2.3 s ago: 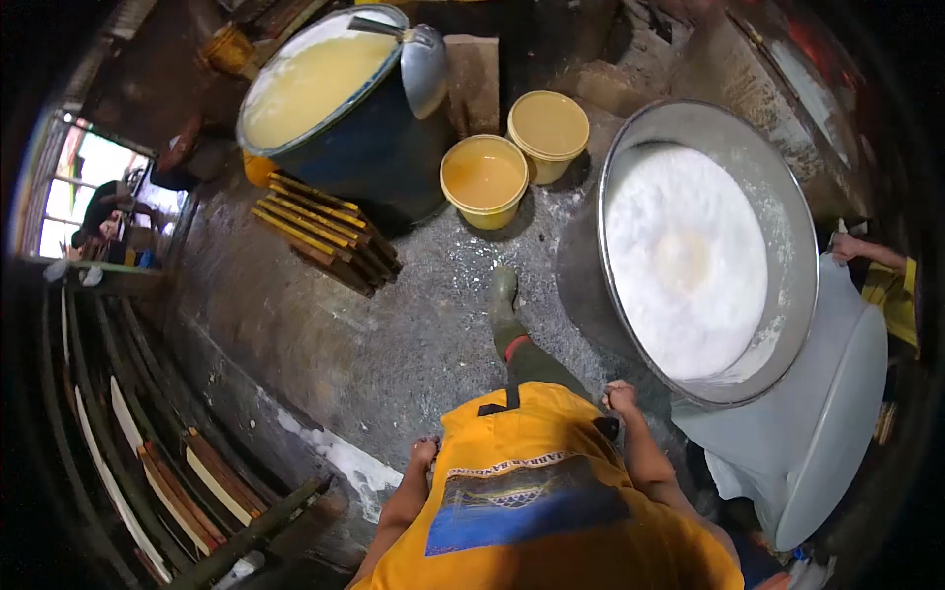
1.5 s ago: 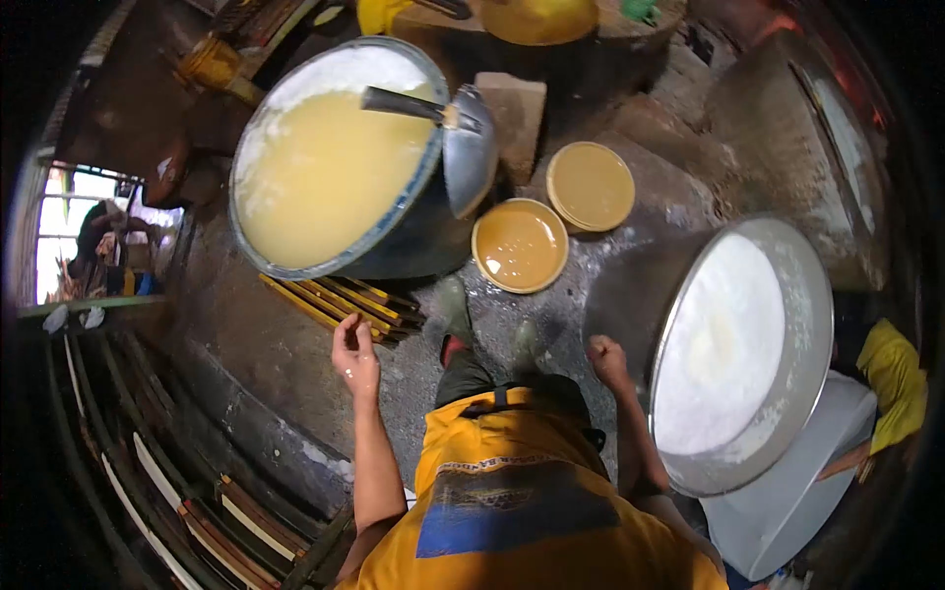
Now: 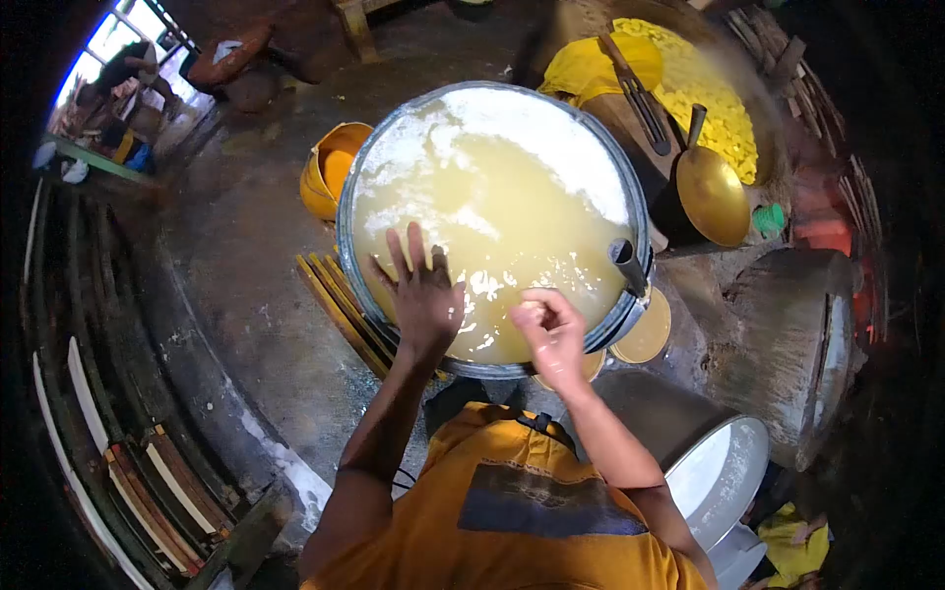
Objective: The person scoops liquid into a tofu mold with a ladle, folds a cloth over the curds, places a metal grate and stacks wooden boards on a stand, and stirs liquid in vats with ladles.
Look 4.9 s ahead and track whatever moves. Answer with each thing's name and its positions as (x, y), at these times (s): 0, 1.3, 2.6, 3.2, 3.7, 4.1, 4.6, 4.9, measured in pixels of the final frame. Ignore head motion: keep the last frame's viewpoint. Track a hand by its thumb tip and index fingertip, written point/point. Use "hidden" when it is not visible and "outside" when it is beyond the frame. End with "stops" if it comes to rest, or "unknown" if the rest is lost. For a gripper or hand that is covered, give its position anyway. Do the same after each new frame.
large silver metal ladle: (626, 302) (626, 302) (594, 188) (490, 247) (678, 370) (716, 487) (747, 327) (650, 180)
left hand: (461, 286)/(440, 247) (396, 292)/(359, 285) (385, 291)/(369, 285) (373, 293)/(371, 294) (405, 320)/(392, 326) (418, 317)/(397, 318) (392, 317)/(394, 311) (402, 331)/(404, 331)
right hand: (517, 314)/(524, 301) (630, 286)/(602, 281) (597, 276)/(605, 270) (533, 350)/(536, 354) (658, 473)/(655, 473) (695, 506)/(691, 510) (713, 433)/(708, 432) (646, 292)/(657, 285)

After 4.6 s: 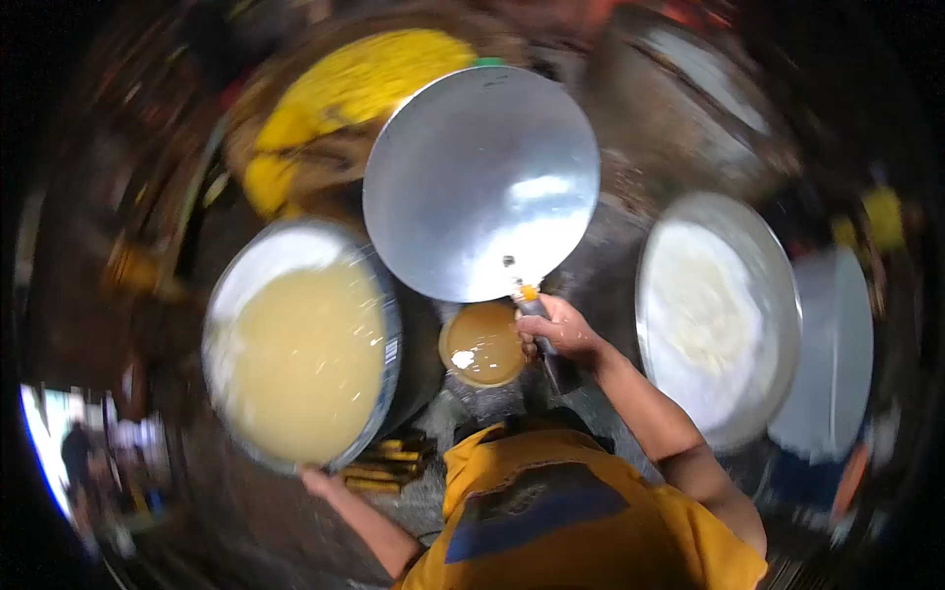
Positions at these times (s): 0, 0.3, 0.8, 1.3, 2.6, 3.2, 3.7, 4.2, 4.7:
large silver metal ladle: (484, 192) (288, 234) (278, 381) (310, 351) (334, 226) (303, 371) (304, 369) (645, 307) (770, 243)
left hand: (299, 459)/(307, 453) (295, 465)/(307, 462) (297, 467)/(306, 465) (298, 465)/(307, 468) (300, 463)/(318, 465) (311, 472)/(319, 472) (315, 472)/(322, 477) (316, 472)/(334, 478) (320, 468)/(329, 473)
right hand: (522, 320)/(524, 323) (357, 298)/(364, 282) (339, 412)/(341, 411) (388, 422)/(390, 417) (416, 320)/(420, 313) (371, 399)/(371, 402) (393, 429)/(395, 423) (651, 394)/(651, 404) (725, 319)/(717, 317)

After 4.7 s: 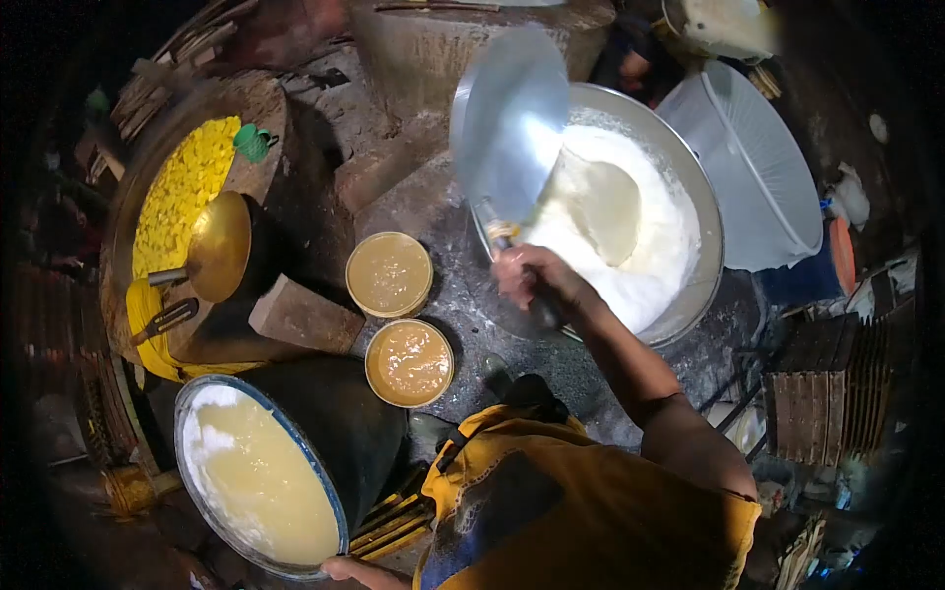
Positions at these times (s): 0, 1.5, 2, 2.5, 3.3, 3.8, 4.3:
large silver metal ladle: (509, 133) (244, 518) (354, 344) (602, 183) (191, 444) (271, 514) (259, 515)
right hand: (510, 260)/(503, 263) (300, 525)/(302, 524) (444, 412)/(449, 416) (583, 258)/(587, 267) (248, 447)/(243, 429) (318, 512)/(320, 513) (323, 530)/(323, 521)

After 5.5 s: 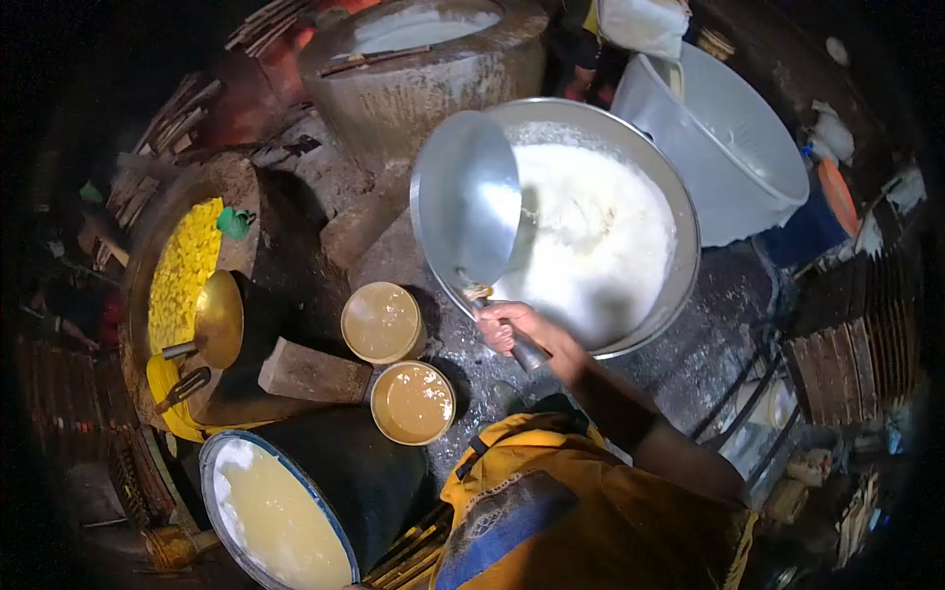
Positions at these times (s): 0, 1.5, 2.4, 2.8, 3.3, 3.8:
large silver metal ladle: (467, 209) (561, 139) (499, 185) (518, 211) (560, 228) (605, 257)
left hand: (346, 581)/(354, 582) (482, 439)/(480, 441) (486, 403)/(475, 397) (480, 436)/(481, 417) (475, 435)/(473, 445) (466, 431)/(465, 436)
right hand: (486, 314)/(485, 320) (576, 180)/(587, 173) (524, 214)/(527, 194) (543, 238)/(545, 222) (582, 257)/(587, 240) (622, 289)/(628, 275)

